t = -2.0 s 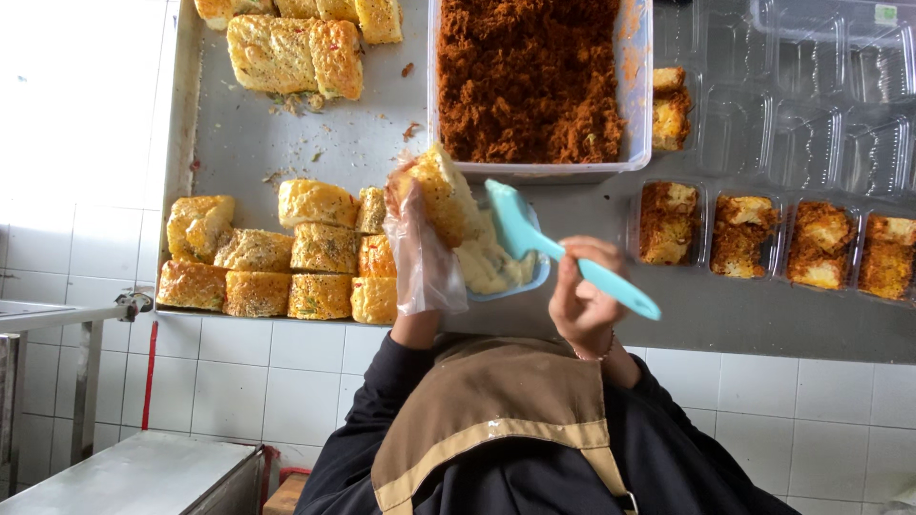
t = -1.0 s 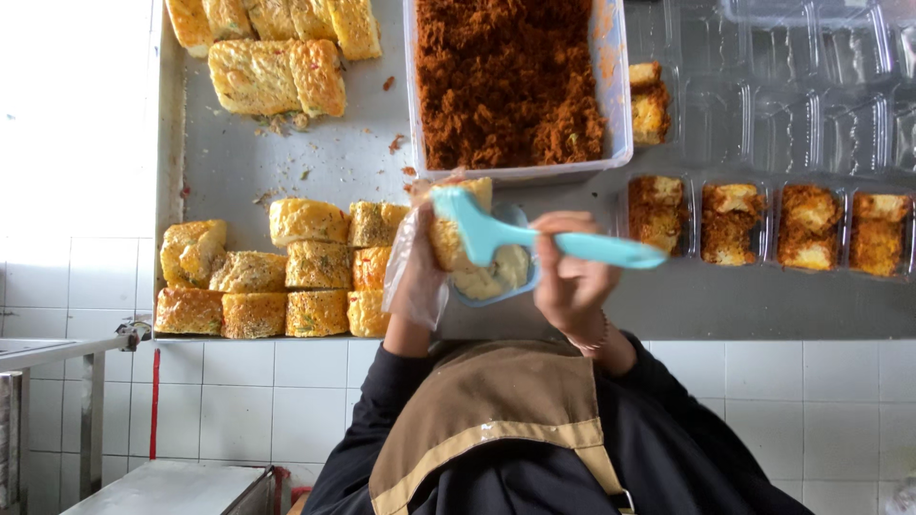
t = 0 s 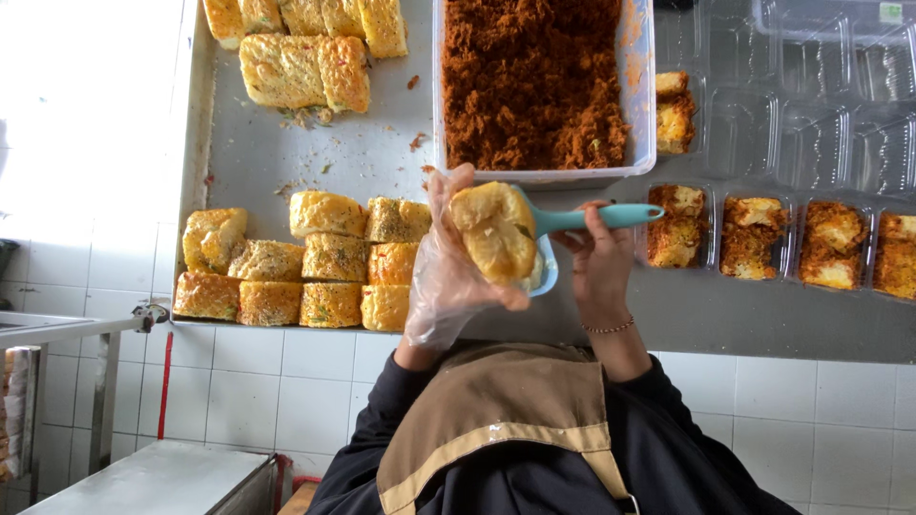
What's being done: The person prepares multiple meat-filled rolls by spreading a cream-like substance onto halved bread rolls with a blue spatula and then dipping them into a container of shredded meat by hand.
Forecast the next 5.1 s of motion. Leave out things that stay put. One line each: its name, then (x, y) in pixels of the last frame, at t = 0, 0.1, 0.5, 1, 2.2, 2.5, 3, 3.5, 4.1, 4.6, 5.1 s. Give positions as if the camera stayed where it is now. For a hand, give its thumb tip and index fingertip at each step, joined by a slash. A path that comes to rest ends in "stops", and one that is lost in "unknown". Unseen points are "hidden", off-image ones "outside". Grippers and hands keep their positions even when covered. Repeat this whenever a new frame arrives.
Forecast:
turquoise silicone brush: (572, 220) (574, 218) (584, 225) (554, 241) (548, 240) (596, 227) (569, 229) (526, 239) (582, 248) (594, 243) (573, 267)
golden bread roll slice: (495, 232) (495, 230) (466, 220) (450, 224) (489, 262) (445, 244) (455, 243) (431, 242) (457, 242) (478, 254) (459, 240)
left hand: (524, 299)/(451, 177) (533, 281)/(441, 169) (477, 277)/(408, 190) (363, 223)/(442, 194) (427, 236)/(491, 218) (417, 237)/(430, 200) (446, 223)/(454, 201) (384, 225)/(407, 207) (422, 219)/(442, 203) (455, 225)/(476, 208) (423, 210)/(441, 198)
right hand: (593, 209)/(586, 210) (594, 206)/(587, 205) (613, 230)/(612, 224) (558, 235)/(560, 236) (550, 231)/(548, 233) (619, 213)/(612, 212) (592, 217)/(585, 213) (529, 232)/(530, 232) (610, 242)/(604, 239) (617, 233)/(612, 230) (599, 267)/(609, 261)

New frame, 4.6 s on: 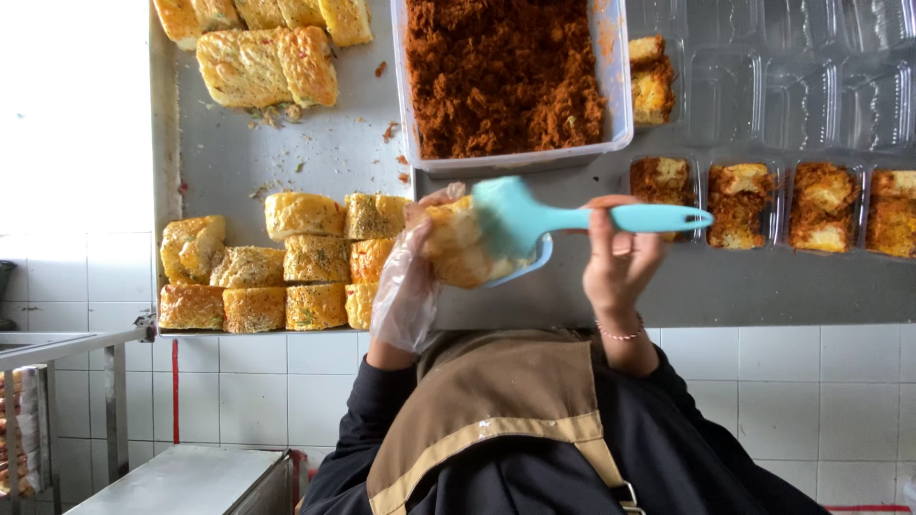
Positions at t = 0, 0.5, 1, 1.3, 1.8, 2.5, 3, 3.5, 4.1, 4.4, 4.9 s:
turquoise silicone brush: (575, 219) (555, 246) (546, 243) (538, 218) (551, 242) (548, 239) (540, 247) (610, 217) (672, 192) (657, 188) (648, 185)
golden bread roll slice: (455, 242) (437, 228) (454, 246) (430, 242) (432, 243) (447, 253) (429, 237) (413, 114) outside outside outside
left hand: (425, 215)/(449, 193) (393, 202)/(413, 185) (434, 223)/(451, 197) (375, 223)/(406, 203) (385, 219)/(411, 197) (423, 230)/(445, 204) (407, 233)/(423, 195) (398, 104)/(393, 42) outside outside (327, 103)/(281, 1)
right hand: (598, 207)/(593, 204) (582, 244)/(592, 236) (575, 239)/(574, 239) (550, 205)/(548, 206) (576, 237)/(577, 230) (577, 240)/(574, 235) (551, 241)/(552, 236) (632, 215)/(630, 213) (700, 190)/(696, 189) (686, 177)/(683, 176) (672, 173)/(664, 175)

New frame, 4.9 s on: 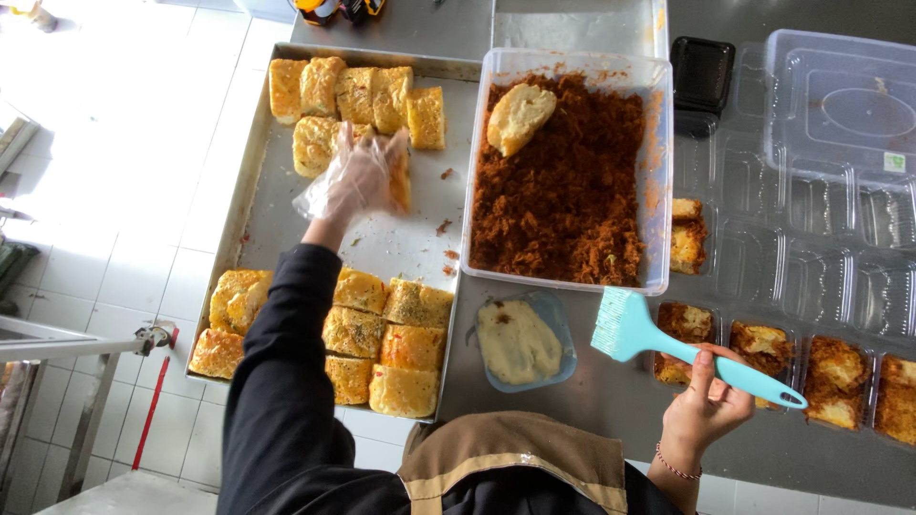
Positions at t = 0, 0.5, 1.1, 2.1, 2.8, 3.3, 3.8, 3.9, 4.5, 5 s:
turquoise silicone brush: (684, 352) (630, 341) (610, 339) (673, 383) (680, 380) (664, 373) (632, 377) (642, 400) (644, 342) (558, 348)
orange-crusted bread roll slice: (392, 175) (408, 169) (444, 264) (506, 266) (514, 289) (498, 282) (481, 266) (483, 273) (531, 293) (446, 284)
left hand: (413, 211)/(403, 130) (411, 190)/(433, 141) (501, 348)/(401, 284) (535, 334)/(551, 360) (551, 359)/(541, 389) (538, 353)/(544, 374) (526, 353)/(514, 311) (516, 325)/(502, 339) (560, 378)/(508, 286) (447, 353)/(428, 274)
right hand: (708, 348)/(699, 347) (639, 337)/(636, 332) (634, 329)/(630, 326) (717, 401)/(719, 388) (717, 391)/(709, 376) (699, 384)/(689, 370) (679, 386)/(673, 372) (678, 418)/(670, 404) (675, 340)/(669, 337) (572, 335)/(570, 335)

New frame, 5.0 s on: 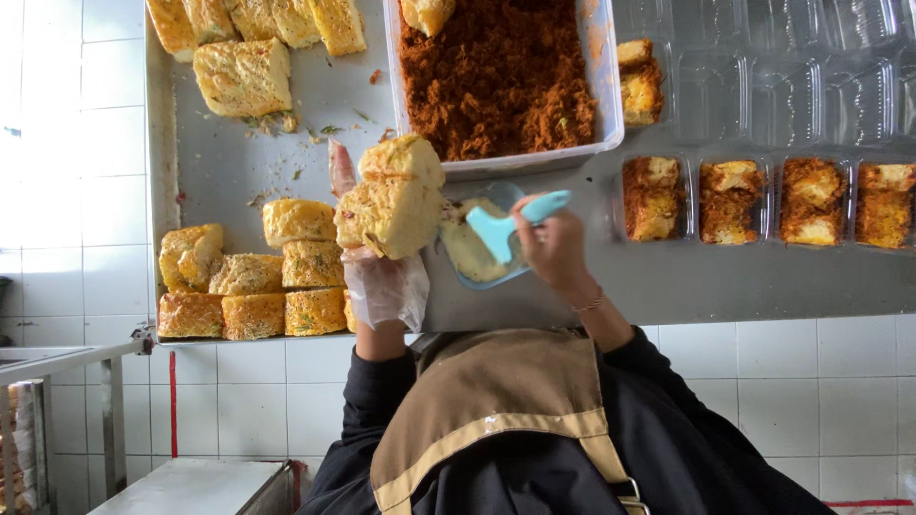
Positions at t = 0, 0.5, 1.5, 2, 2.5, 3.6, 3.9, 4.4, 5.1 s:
turquoise silicone brush: (512, 223) (597, 202) (576, 205) (545, 209) (591, 190) (558, 236) (601, 205) (744, 177) (714, 160)
orange-crusted bread roll slice: (391, 197) (417, 186) (450, 189) (420, 183) (437, 200) (431, 192) (430, 217) (505, 19) (517, 4)
left hand: (377, 249)/(347, 179) (410, 218)/(361, 140) (478, 227)/(392, 155) (415, 223)/(364, 158) (430, 248)/(398, 153) (424, 217)/(393, 159) (419, 247)/(405, 161) (538, 42)/outside (336, 12)/outside
right hand: (522, 205)/(522, 206) (642, 197)/(634, 189) (609, 207)/(603, 201) (554, 195)/(553, 195) (635, 183)/(629, 174) (594, 244)/(594, 233) (643, 207)/(641, 199) (797, 191)/(803, 178) (767, 159)/(752, 167)

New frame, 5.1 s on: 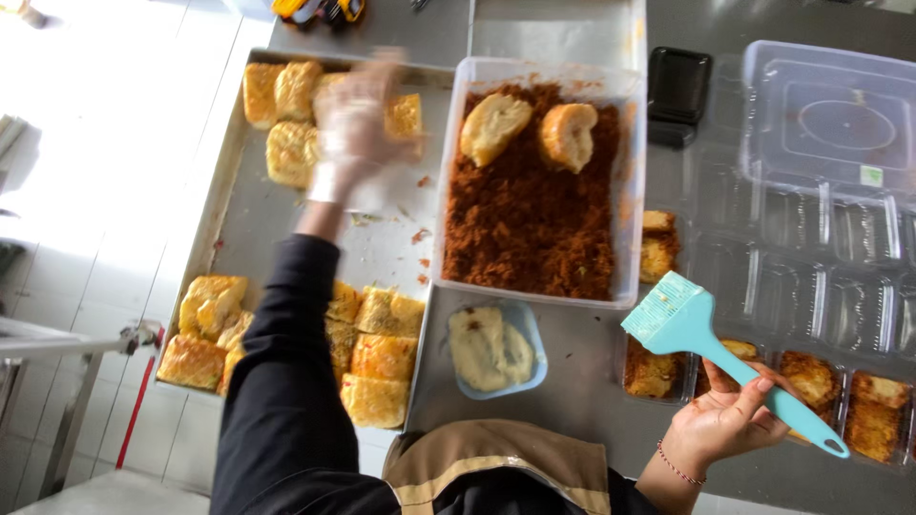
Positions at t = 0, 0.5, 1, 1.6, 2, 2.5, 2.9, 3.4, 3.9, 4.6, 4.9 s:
turquoise silicone brush: (723, 356) (679, 357) (653, 366) (589, 388) (561, 379) (522, 338) (555, 348) (575, 369) (556, 407) (590, 405) (551, 416)
pale golden bread roll slice: (326, 179) (313, 176) (340, 197) (335, 240) (337, 223) (337, 291) (443, 354) (457, 337) (450, 331) (454, 368) (452, 358)
left hand: (421, 142)/(389, 52) (329, 216)/(330, 126) (355, 234)/(334, 156) (346, 277)/(324, 202) (346, 222)/(339, 210) (272, 310)/(325, 262) (420, 366)/(438, 302) (469, 360)/(452, 292) (457, 356)/(435, 282) (433, 388)/(450, 316) (448, 383)/(443, 306)
right hand: (771, 375)/(756, 373) (718, 364)/(704, 366) (680, 367)/(678, 362) (601, 385)/(601, 378) (566, 369)/(565, 369) (526, 326)/(522, 329) (592, 349)/(588, 347) (610, 378)/(606, 368) (567, 410)/(566, 401) (608, 411)/(605, 408) (583, 422)/(581, 414)

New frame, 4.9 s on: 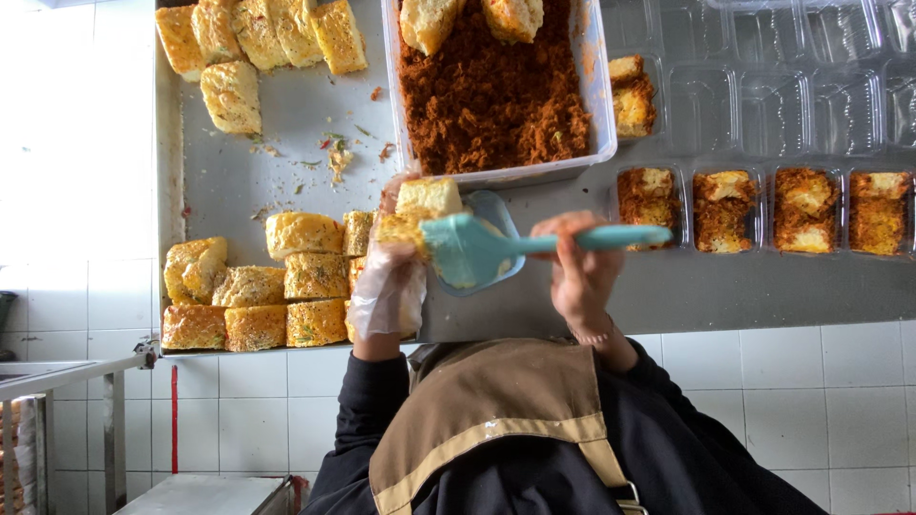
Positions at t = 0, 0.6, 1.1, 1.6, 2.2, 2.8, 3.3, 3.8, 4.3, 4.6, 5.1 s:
turquoise silicone brush: (532, 245) (540, 227) (537, 213) (541, 209) (587, 187) (565, 219) (501, 223) (537, 226) (570, 198) (561, 219) (542, 247)
pale golden bread roll slice: (419, 216) (420, 217) (455, 220) (448, 220) (469, 243) (396, 202) (356, 229) (376, 226) (423, 245) (423, 220) (412, 216)
left hand: (420, 239)/(402, 178) (445, 242)/(415, 173) (492, 274)/(412, 167) (490, 251)/(415, 183) (405, 240)/(450, 224) (355, 238)/(396, 194) (375, 281)/(321, 182) (391, 276)/(346, 180) (412, 299)/(408, 193) (448, 265)/(411, 177) (431, 265)/(406, 178)
right hand: (564, 241)/(560, 234) (574, 222)/(565, 213) (557, 202)/(552, 203) (564, 210)/(565, 201) (613, 196)/(617, 182) (579, 214)/(575, 210) (498, 216)/(498, 217) (548, 215)/(545, 214) (604, 186)/(598, 177) (602, 212)/(595, 201) (581, 239)/(576, 231)

